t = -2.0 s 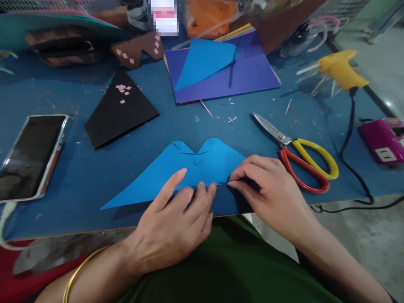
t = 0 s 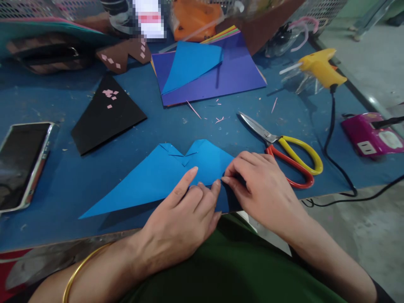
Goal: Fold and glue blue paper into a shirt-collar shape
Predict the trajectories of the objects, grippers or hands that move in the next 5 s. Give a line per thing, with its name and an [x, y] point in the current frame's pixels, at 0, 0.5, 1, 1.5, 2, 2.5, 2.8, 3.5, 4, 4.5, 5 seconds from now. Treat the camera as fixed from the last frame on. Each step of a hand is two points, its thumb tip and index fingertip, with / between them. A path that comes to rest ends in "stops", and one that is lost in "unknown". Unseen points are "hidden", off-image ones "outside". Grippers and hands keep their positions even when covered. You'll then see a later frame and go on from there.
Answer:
scissors with red and yellow handles: [276, 144] [276, 144] [276, 144] [275, 142] [284, 135] stops
left hand: [221, 211]/[222, 183] [224, 212]/[223, 185] [228, 211]/[231, 180] [230, 212]/[230, 181] [233, 215]/[234, 182] [232, 211]/[233, 181] [232, 210]/[235, 180] [231, 207]/[236, 178] [230, 206]/[237, 178] [229, 207]/[240, 178] [229, 207]/[244, 178]
right hand: [227, 175]/[230, 183] [235, 173]/[236, 180] [236, 173]/[236, 180] [275, 170]/[275, 155] [271, 164]/[264, 156] [238, 172]/[243, 176] [238, 172]/[243, 176] [245, 170]/[250, 175] [249, 170]/[250, 176] [251, 171]/[253, 177] [257, 171]/[257, 177]

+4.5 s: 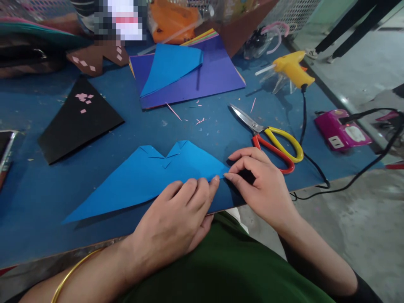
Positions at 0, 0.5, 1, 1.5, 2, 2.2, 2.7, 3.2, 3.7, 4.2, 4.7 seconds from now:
left hand: [210, 209]/[220, 180] [211, 210]/[224, 179] [211, 209]/[226, 177] [210, 208]/[224, 177] [209, 208]/[217, 178] [201, 210]/[204, 182] [192, 217]/[194, 186] [138, 201]/[147, 201] [141, 194]/[145, 200] [141, 193]/[138, 203] [136, 195]/[138, 203]
right hand: [231, 172]/[232, 178] [236, 171]/[236, 177] [238, 170]/[237, 176] [267, 173]/[256, 158] [230, 205]/[227, 177] [224, 204]/[222, 175] [197, 214]/[193, 186] [186, 216]/[182, 187] [171, 225]/[164, 194] [167, 227]/[160, 194] [154, 231]/[150, 197]

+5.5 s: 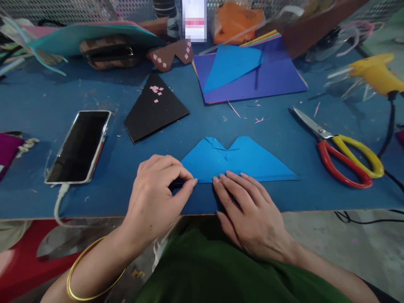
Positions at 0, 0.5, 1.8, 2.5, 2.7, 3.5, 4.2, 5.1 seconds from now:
left hand: [192, 176]/[190, 185] [193, 176]/[190, 185] [179, 176]/[175, 186] [180, 178]/[173, 187] [179, 178]/[174, 186] [170, 178]/[165, 188] [163, 179]/[162, 186] [159, 181]/[154, 191]
right hand: [217, 212]/[212, 181] [211, 209]/[203, 181] [204, 211]/[199, 183] [191, 216]/[186, 184] [189, 213]/[184, 183] [186, 215]/[181, 185] [182, 215]/[175, 187] [182, 215]/[175, 188]

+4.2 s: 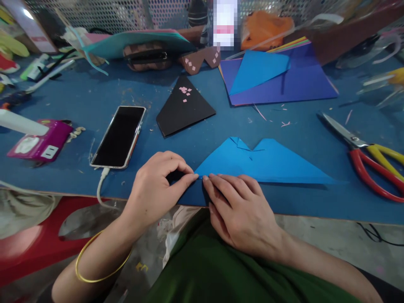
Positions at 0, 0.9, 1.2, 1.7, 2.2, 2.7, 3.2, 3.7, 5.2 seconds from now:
left hand: [192, 170]/[190, 176] [188, 171]/[184, 180] [187, 171]/[183, 179] [183, 169]/[177, 177] [196, 206]/[211, 179] [182, 206]/[188, 177] [215, 205]/[215, 176] [221, 206]/[216, 176] [281, 220]/[270, 178]
right hand: [208, 205]/[202, 178] [208, 205]/[202, 179] [209, 205]/[203, 179] [210, 207]/[203, 181] [211, 205]/[203, 181] [210, 207]/[202, 180] [221, 209]/[214, 180] [255, 204]/[248, 180] [324, 198]/[320, 179]

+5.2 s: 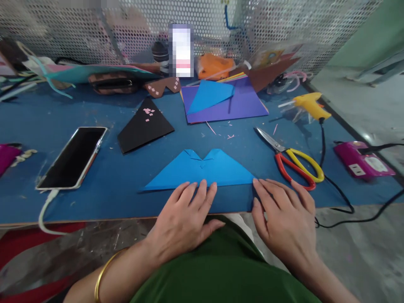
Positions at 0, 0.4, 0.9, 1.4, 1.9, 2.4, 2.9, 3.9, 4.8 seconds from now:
left hand: [224, 222]/[216, 185] [216, 214]/[215, 186] [220, 216]/[214, 186] [234, 225]/[223, 186] [234, 217]/[226, 184] [232, 218]/[227, 185] [230, 215]/[227, 185] [227, 210]/[227, 183] [225, 209]/[227, 182]
right hand: [256, 198]/[253, 182] [219, 204]/[216, 187] [253, 195]/[248, 183] [256, 194]/[252, 184] [260, 185]/[255, 181] [231, 179]/[242, 185] [238, 180]/[248, 183] [245, 177]/[260, 181] [265, 176]/[281, 177]

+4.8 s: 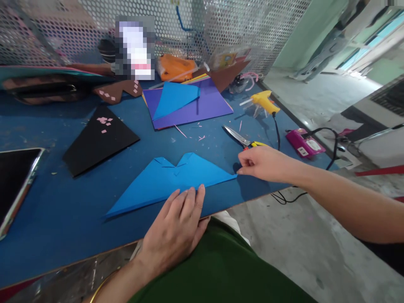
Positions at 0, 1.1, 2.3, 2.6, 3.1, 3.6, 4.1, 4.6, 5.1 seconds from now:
left hand: [206, 214]/[204, 187] [204, 214]/[204, 187] [204, 214]/[204, 188] [203, 214]/[204, 188] [203, 213]/[204, 188] [204, 214]/[203, 188] [199, 218]/[195, 193] [191, 221]/[181, 198] [188, 223]/[182, 199]
right hand: [238, 172]/[251, 171] [221, 182]/[233, 183] [235, 179]/[247, 177] [236, 179]/[248, 177] [238, 177]/[238, 176] [233, 201]/[227, 181] [204, 185]/[210, 189] [190, 190]/[208, 188] [193, 191]/[204, 188]

